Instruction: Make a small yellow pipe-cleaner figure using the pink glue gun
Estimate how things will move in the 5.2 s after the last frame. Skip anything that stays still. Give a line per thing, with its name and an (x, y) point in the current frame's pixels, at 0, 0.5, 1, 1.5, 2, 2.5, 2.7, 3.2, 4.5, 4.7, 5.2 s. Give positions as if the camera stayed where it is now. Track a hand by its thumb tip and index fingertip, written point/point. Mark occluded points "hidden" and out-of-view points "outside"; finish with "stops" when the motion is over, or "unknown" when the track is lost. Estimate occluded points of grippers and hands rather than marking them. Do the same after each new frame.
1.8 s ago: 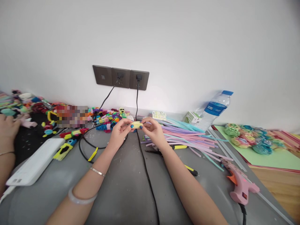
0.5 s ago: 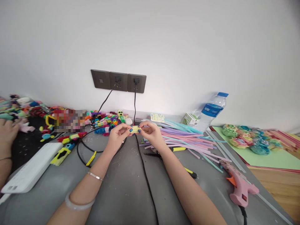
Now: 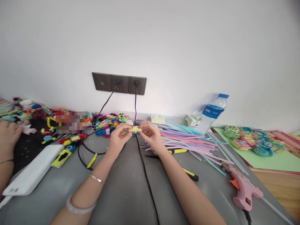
left hand: (133, 133)/(132, 129) (134, 133)/(132, 131) (134, 131)/(130, 123) (134, 131)/(131, 125) (133, 132)/(134, 125) stops

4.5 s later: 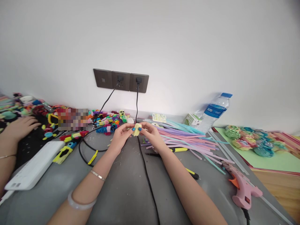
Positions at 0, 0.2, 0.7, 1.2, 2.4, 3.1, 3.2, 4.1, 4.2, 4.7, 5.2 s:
rolled pale yellow pipe-cleaner body: (137, 129) (137, 127) (136, 127) (134, 126) (132, 129) (125, 130) (123, 130) (113, 127) (113, 127) (112, 126) hidden
left hand: (135, 128)/(135, 126) (138, 133)/(137, 125) (134, 131)/(135, 125) (134, 129)/(131, 120) (137, 132)/(132, 128) (135, 129)/(130, 128) (132, 126)/(128, 126) (106, 121)/(116, 127) (107, 122)/(116, 128) (105, 120)/(112, 128) (111, 122)/(117, 130)
right hand: (139, 128)/(138, 127) (140, 126)/(142, 126) (139, 128)/(142, 127) (139, 129)/(137, 126) (139, 132)/(135, 124) (142, 129)/(139, 120) (143, 129)/(140, 120) (146, 124)/(144, 118) (146, 124)/(144, 118) (133, 140)/(127, 135) (132, 139)/(129, 138)

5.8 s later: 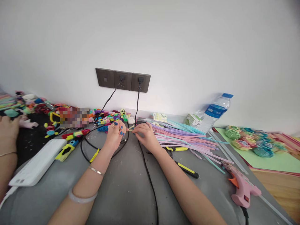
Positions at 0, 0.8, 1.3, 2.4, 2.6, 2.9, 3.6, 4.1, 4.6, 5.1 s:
rolled pale yellow pipe-cleaner body: hidden (130, 134) (132, 135) (138, 140) stops
short pale yellow pipe cleaner: (130, 130) (156, 129) (149, 127) (151, 127) (148, 131) (148, 129) (148, 124) (145, 123) (144, 125) (145, 122)
left hand: (117, 121)/(121, 130) (142, 138)/(135, 140) (143, 139)/(135, 140) (141, 144)/(145, 135) (143, 142)/(146, 138) (140, 131)/(141, 135) (140, 132)/(139, 135) (137, 128)/(136, 130) (130, 122)/(129, 122) (136, 127)/(138, 129)
right hand: (137, 133)/(132, 134) (160, 116)/(159, 124) (156, 116)/(159, 123) (155, 115)/(154, 121) (153, 116)/(153, 125) (158, 115)/(156, 125) (152, 119)/(149, 120) (148, 121)/(147, 122) (143, 125)/(143, 127) (149, 121)/(148, 121)

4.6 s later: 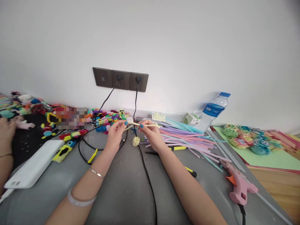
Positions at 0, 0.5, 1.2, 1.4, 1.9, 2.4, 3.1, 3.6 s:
short pale yellow pipe cleaner: (142, 125) (143, 122) (133, 117) (132, 113) (146, 123) (143, 128) (145, 124) (144, 126)
left hand: (128, 122)/(127, 122) (134, 127)/(136, 129) (128, 123)/(128, 125) (126, 122)/(126, 122) (139, 134)/(138, 135) (131, 125)/(130, 126) (139, 136)/(140, 137) (134, 127)/(128, 132)
right hand: (141, 124)/(141, 126) (147, 121)/(146, 121) (160, 115)/(158, 120) (156, 116)/(154, 122) (144, 122)/(141, 127) (138, 128)/(141, 131) (144, 122)/(143, 125) (141, 124)/(143, 129)

